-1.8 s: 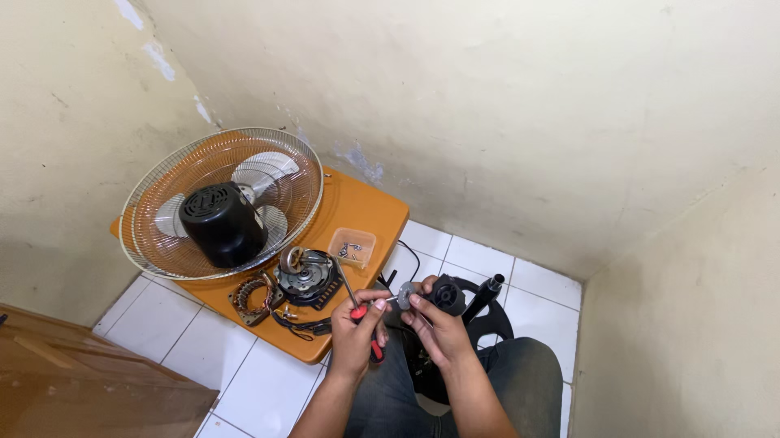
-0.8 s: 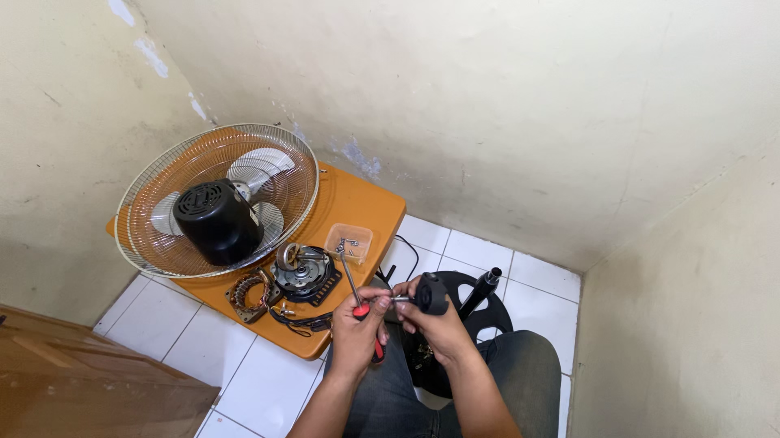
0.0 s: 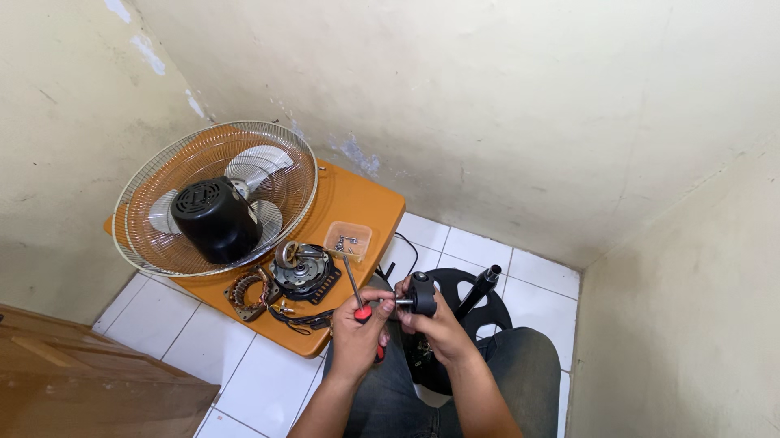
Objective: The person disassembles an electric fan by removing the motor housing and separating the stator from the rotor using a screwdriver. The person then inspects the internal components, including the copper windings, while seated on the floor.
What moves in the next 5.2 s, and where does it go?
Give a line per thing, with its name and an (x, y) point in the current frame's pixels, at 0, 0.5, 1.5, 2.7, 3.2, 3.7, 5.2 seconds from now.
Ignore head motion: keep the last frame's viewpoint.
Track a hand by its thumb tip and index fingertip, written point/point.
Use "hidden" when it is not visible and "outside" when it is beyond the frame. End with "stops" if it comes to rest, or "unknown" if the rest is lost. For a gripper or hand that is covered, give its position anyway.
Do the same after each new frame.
red and black screwdriver: (363, 311) (368, 317) (355, 305) (294, 274) (293, 277) (285, 278) (400, 301)
black plastic fan neck joint: (420, 296) (416, 298) (388, 294) (324, 259) (322, 261) (315, 260) (438, 302)
left hand: (391, 304)/(392, 299) (395, 307)/(401, 293) (390, 302)/(369, 278) (322, 262)/(306, 250) (321, 263)/(305, 252) (313, 263)/(297, 252) (442, 310)/(425, 277)
right hand: (404, 319)/(403, 291) (431, 279)/(400, 285) (394, 294)/(387, 278) (340, 245)/(339, 245) (342, 237)/(342, 234) (344, 239)/(342, 240) (453, 291)/(445, 284)

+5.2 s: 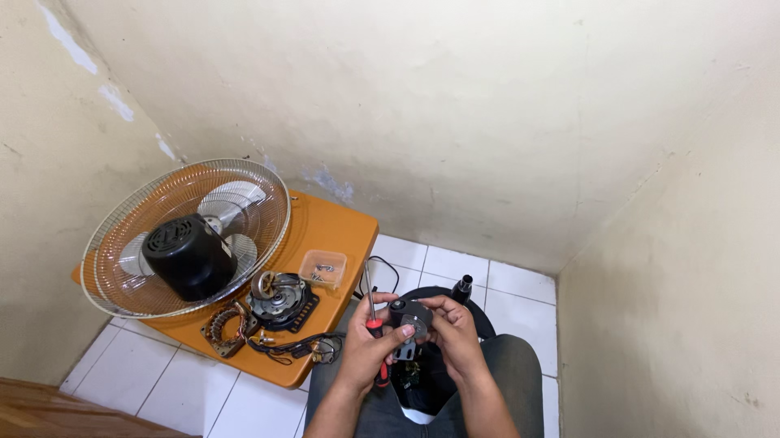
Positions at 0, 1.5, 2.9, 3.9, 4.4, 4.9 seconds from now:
red and black screwdriver: (373, 322) (359, 330) stops
black plastic fan neck joint: (411, 321) (392, 329) (399, 318) stops
left hand: (413, 328)/(396, 298) (388, 343)/(378, 305) (390, 329)/(384, 325) (379, 324)/(379, 323) stops
right hand: (425, 310)/(418, 304) (423, 332)/(414, 315) (419, 318)/(417, 310) (413, 325)/(411, 311) stops

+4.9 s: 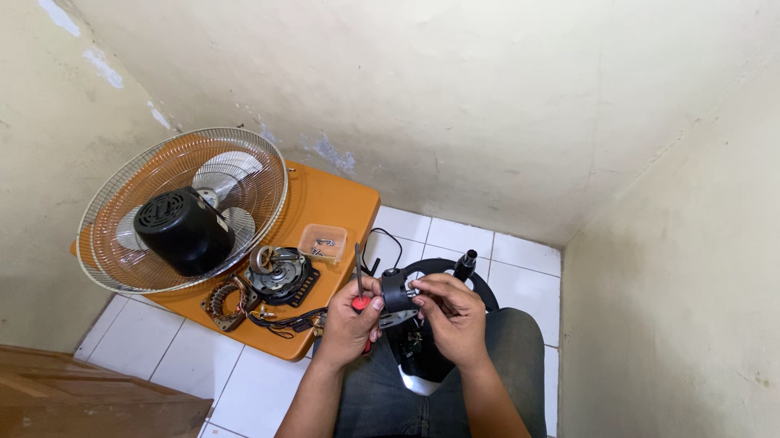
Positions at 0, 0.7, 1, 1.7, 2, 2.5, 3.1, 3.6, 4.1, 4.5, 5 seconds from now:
right hand: (416, 299)/(415, 284) (412, 294)/(408, 279) (411, 299)/(406, 284) (411, 296)/(405, 281) (409, 295)/(405, 281) (413, 291)/(409, 290) (413, 293)/(403, 281) (414, 284)/(403, 277) (423, 276)/(412, 281) (431, 278)/(409, 275) (432, 276)/(410, 285)

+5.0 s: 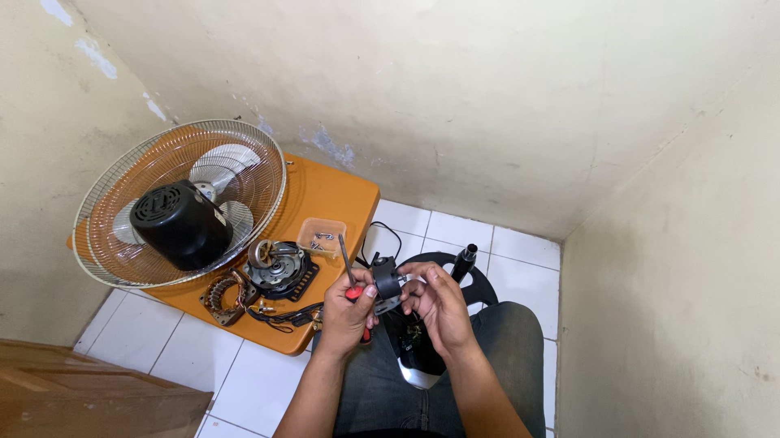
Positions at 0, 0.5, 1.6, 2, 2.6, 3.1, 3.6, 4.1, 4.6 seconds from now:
right hand: (434, 269)/(412, 277) (432, 266)/(407, 270) (433, 269)/(410, 270) (435, 266)/(415, 280) (428, 273)/(404, 269) (430, 269)/(411, 275) (425, 272)/(398, 272) (407, 281)/(399, 274) (410, 279)/(404, 275)

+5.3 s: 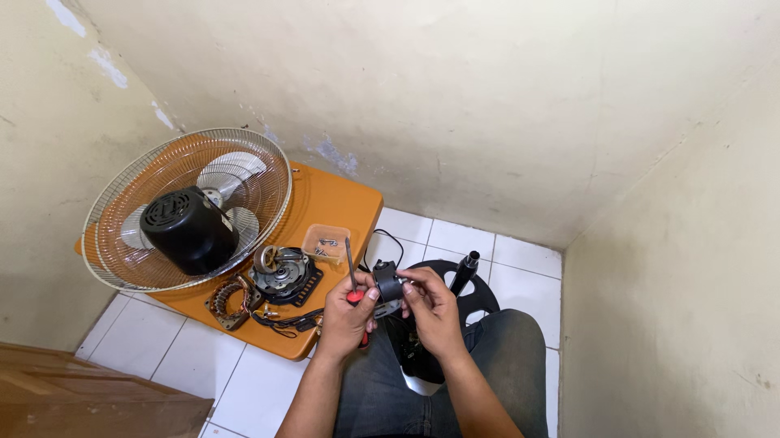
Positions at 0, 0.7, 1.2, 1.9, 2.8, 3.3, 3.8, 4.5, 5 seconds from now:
red and black screwdriver: (355, 294) (360, 298) (361, 300) (362, 303) (355, 301) (355, 302) (354, 304) (361, 295) (371, 292)
black plastic fan neck joint: (388, 285) (393, 288) (395, 291) (398, 289) (390, 287) (391, 289) (391, 289) (395, 278) (415, 270)
right hand: (406, 289)/(398, 276) (410, 289)/(408, 283) (410, 286)/(409, 286) (411, 285)/(410, 299) (406, 291)/(402, 280) (406, 293)/(405, 287) (407, 294)/(406, 289) (402, 287)/(401, 253) (437, 264)/(421, 260)

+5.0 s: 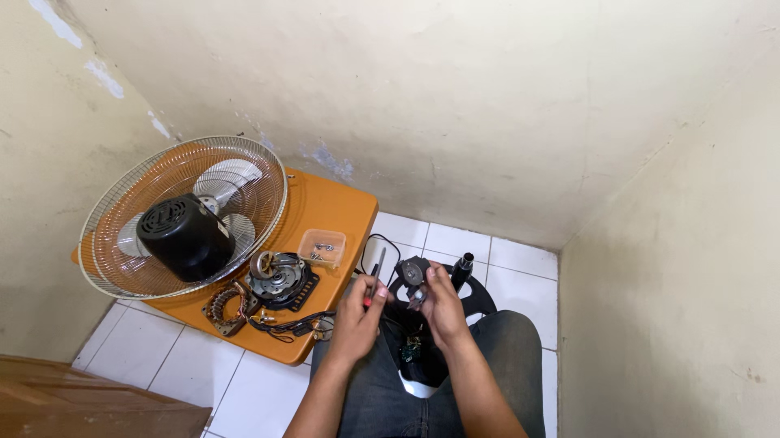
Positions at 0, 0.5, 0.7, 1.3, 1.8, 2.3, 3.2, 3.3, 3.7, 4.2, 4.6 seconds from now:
red and black screwdriver: (368, 298) (396, 309) (411, 311) (417, 304) (413, 312) (407, 308) (406, 314) stops
black plastic fan neck joint: (412, 275) (449, 265) (454, 265) (467, 265) (476, 263) (472, 270) (469, 270) (470, 269) (465, 273) (457, 272) (460, 269)
left hand: (382, 291)/(382, 297) (399, 318)/(398, 300) (414, 320)/(418, 296) (415, 318)/(425, 293) (411, 323)/(412, 302) (407, 320)/(409, 295) (406, 324)/(408, 297) (406, 322)/(409, 297) (408, 330)/(408, 308) (409, 338)/(396, 333) (406, 332)/(405, 326)
right hand: (433, 269)/(418, 265) (470, 259)/(452, 256) (479, 260)/(458, 252) (500, 265)/(477, 258) (499, 275)/(487, 258) (493, 281)/(487, 266) (491, 279)/(482, 264) (491, 279)/(483, 263) (487, 277)/(477, 268) (478, 270)/(466, 267) (481, 269)/(466, 264)

